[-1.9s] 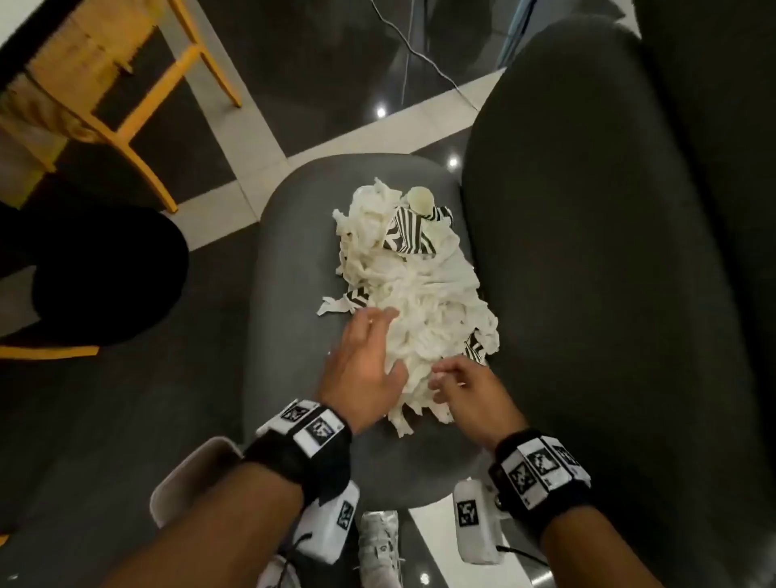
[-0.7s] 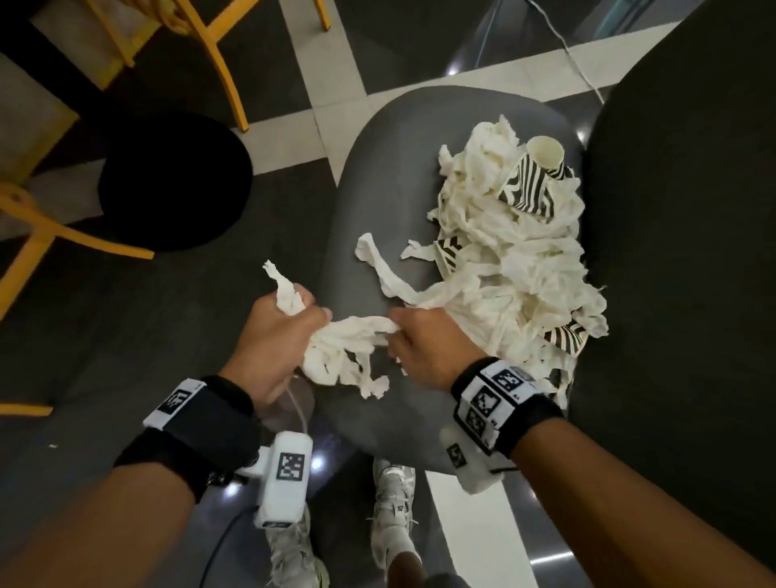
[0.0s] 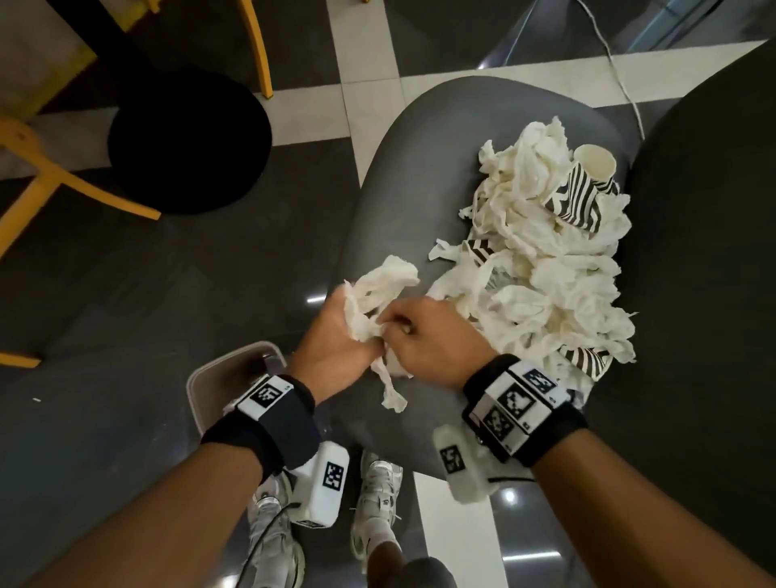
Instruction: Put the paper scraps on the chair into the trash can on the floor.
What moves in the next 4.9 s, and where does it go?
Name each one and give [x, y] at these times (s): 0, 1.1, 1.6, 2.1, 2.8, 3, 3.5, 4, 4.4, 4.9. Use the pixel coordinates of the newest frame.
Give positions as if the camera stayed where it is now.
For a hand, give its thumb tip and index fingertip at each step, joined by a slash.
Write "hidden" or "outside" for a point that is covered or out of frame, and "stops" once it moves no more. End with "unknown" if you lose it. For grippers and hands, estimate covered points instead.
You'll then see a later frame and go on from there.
bunch of white paper strips: [378, 303] [326, 339] [149, 349] [93, 424] [183, 398] [177, 390] [240, 408] [235, 406] [252, 398] [246, 401]
left hand: [396, 330]/[383, 291] [319, 330]/[331, 328] unknown
right hand: [389, 325]/[376, 336] [503, 187]/[493, 179] [99, 276]/[88, 297] [39, 444]/[49, 396] [179, 404]/[177, 384] [161, 392]/[160, 378] [258, 415]/[263, 403] [242, 432]/[226, 412] [254, 453]/[254, 444] [252, 421]/[261, 393]

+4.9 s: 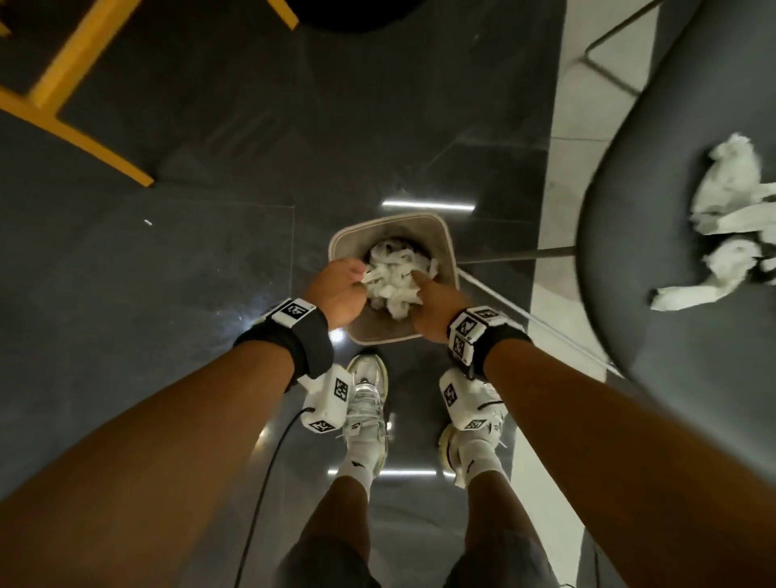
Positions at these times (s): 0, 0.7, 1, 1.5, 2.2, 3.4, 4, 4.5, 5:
bunch of white paper strips: [394, 279] [419, 272] [419, 272] [419, 272] [419, 272] [419, 272] hidden hidden hidden
white paper strip with crushed cup: hidden outside outside outside [477, 183] hidden hidden hidden hidden
crushed striped paper cup: outside outside outside outside [567, 250] hidden hidden hidden hidden
small bunch of white paper strips: hidden hidden hidden hidden outside outside [771, 288] [676, 283] [465, 220]
left hand: [356, 287]/[366, 274] [770, 310]/outside [742, 213]/[766, 208] [737, 213]/[746, 202] [417, 213]/[418, 205] [520, 179]/[532, 162] [774, 293]/outside [646, 280]/[639, 278] [432, 172]/[451, 179]
right hand: [406, 304]/[413, 274] outside outside outside [565, 254]/[609, 142] [588, 249]/[583, 236] outside [766, 324]/[769, 231] [545, 276]/[526, 242]

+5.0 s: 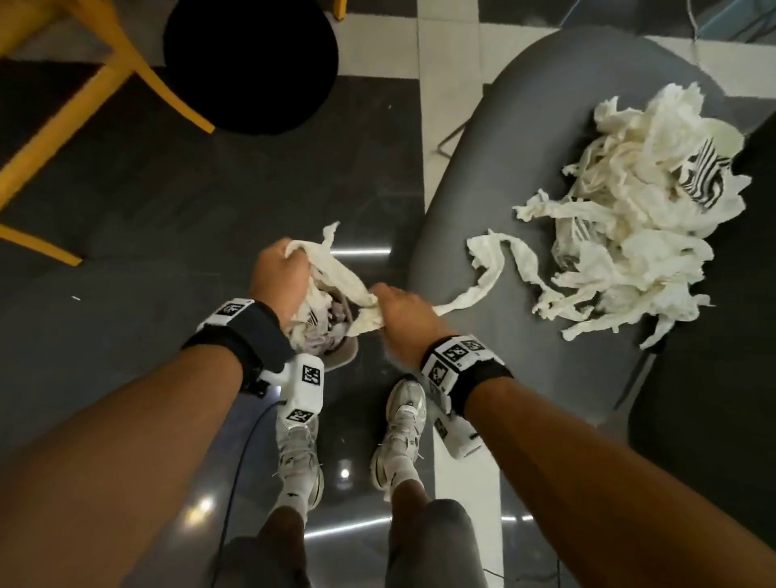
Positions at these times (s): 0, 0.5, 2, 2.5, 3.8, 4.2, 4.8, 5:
small bunch of white paper strips: [333, 285] [278, 315] hidden hidden hidden hidden hidden hidden
paper scraps with striped cups: [696, 170] hidden [708, 161] [675, 149] [294, 316] [299, 315] [338, 308] [338, 308]
left hand: [302, 259]/[316, 262] [275, 318]/[278, 310] [673, 199]/[728, 127] [655, 145]/[660, 144] [272, 325]/[273, 319] [290, 327]/[292, 317] [342, 255]/[337, 236] [472, 218]/[480, 161]
right hand: [380, 318]/[370, 297] [283, 331]/[284, 323] [742, 177]/[753, 158] [770, 122]/[753, 125] [303, 322]/[305, 320] [297, 329]/[313, 315] [368, 289]/[366, 293] [472, 236]/[465, 244]

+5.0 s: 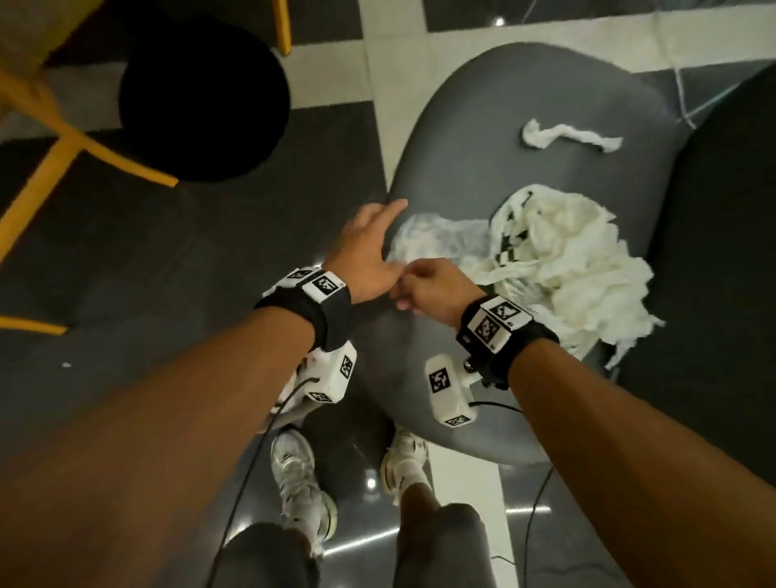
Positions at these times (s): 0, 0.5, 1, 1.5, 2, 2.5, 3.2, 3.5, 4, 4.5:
beige trash can: [295, 400] [295, 400] [295, 400] [295, 400] [295, 400] [295, 400] [295, 400] [295, 400] [216, 400] [114, 405]
paper strips with clear plastic: [485, 236] [485, 236] [471, 236] [376, 216] [275, 277] [261, 359] [283, 358] [276, 363] [285, 360] [198, 360]
twisted white paper strip: [570, 136] [570, 136] [519, 151] hidden hidden hidden hidden hidden hidden hidden
left hand: [397, 266]/[399, 207] [509, 288]/[497, 215] [448, 226]/[466, 229] [342, 225]/[358, 217] [303, 313]/[301, 304] [207, 366]/[212, 349] [238, 383]/[225, 351] [245, 375]/[240, 367] [231, 384]/[227, 379] [153, 398]/[150, 394]
right hand: [397, 286]/[392, 294] [567, 163]/[550, 164] [530, 167]/[536, 172] [444, 225]/[439, 214] [250, 259]/[242, 272] [291, 371]/[296, 362] [287, 342]/[297, 317] [267, 354]/[269, 327] [283, 383]/[279, 369] [237, 332]/[223, 332]

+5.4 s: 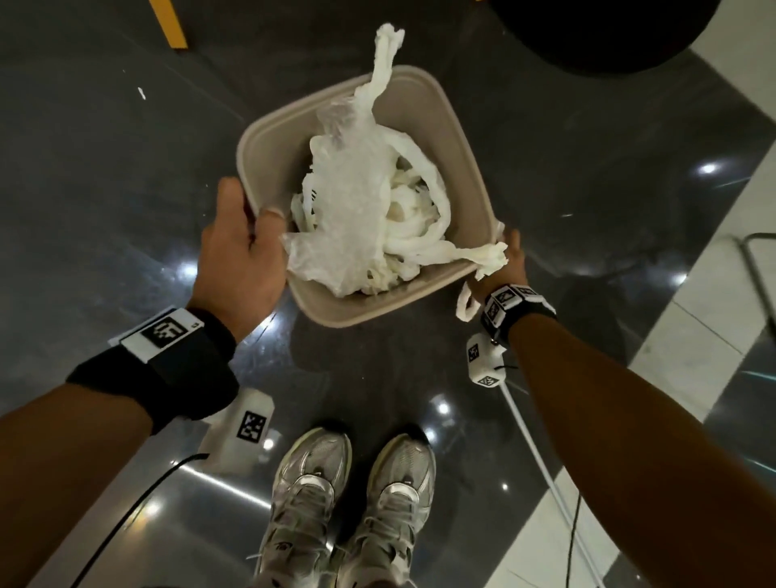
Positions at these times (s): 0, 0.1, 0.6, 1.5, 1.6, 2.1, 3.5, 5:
beige trash can: [367, 196] [369, 196] [407, 308] [480, 396] [485, 401] [508, 398] stops
paper strips with clear plastic: [364, 206] [365, 204] [404, 303] [432, 382] [444, 394] hidden hidden hidden
tangled wad of paper scraps: outside outside outside outside outside outside outside [465, 378]
white paper scrap: [468, 301] [468, 309] [485, 131] hidden hidden hidden hidden hidden
left hand: [267, 207]/[263, 211] [268, 206]/[263, 207] [326, 301]/[312, 292] [398, 357]/[395, 340] [408, 354]/[396, 330] outside unknown
right hand: [461, 267]/[470, 254] [452, 276]/[454, 273] [482, 185]/[473, 159] [433, 367]/[431, 348] [458, 372]/[458, 335] unknown

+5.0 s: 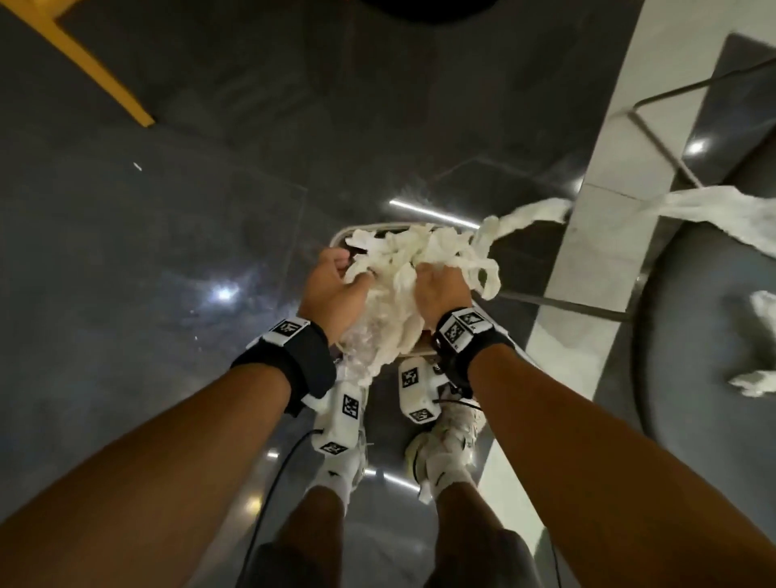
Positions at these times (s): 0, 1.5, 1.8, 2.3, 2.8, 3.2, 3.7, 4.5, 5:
beige trash can: [394, 291] [307, 234] [304, 226] [310, 230] [346, 277] [364, 278] [379, 275] [556, 256] [556, 256]
tangled wad of paper scraps: [400, 285] [314, 231] [311, 228] [315, 227] [354, 270] [355, 270] [370, 270] [501, 249] [501, 249]
few white paper strips: [740, 242] [740, 242] [740, 242] [740, 242] [740, 242] [740, 242] [740, 242] [740, 242] outside
left hand: [369, 272]/[353, 255] [236, 231]/[239, 233] [238, 224]/[242, 226] [244, 219]/[249, 227] [293, 237]/[293, 247] [298, 260]/[299, 267] [318, 250]/[319, 266] outside outside
right hand: [421, 264]/[431, 265] [430, 273]/[423, 245] [421, 319]/[421, 299] [376, 207]/[372, 195] [400, 217]/[396, 221] [349, 315]/[353, 308] [362, 324]/[357, 278] outside outside

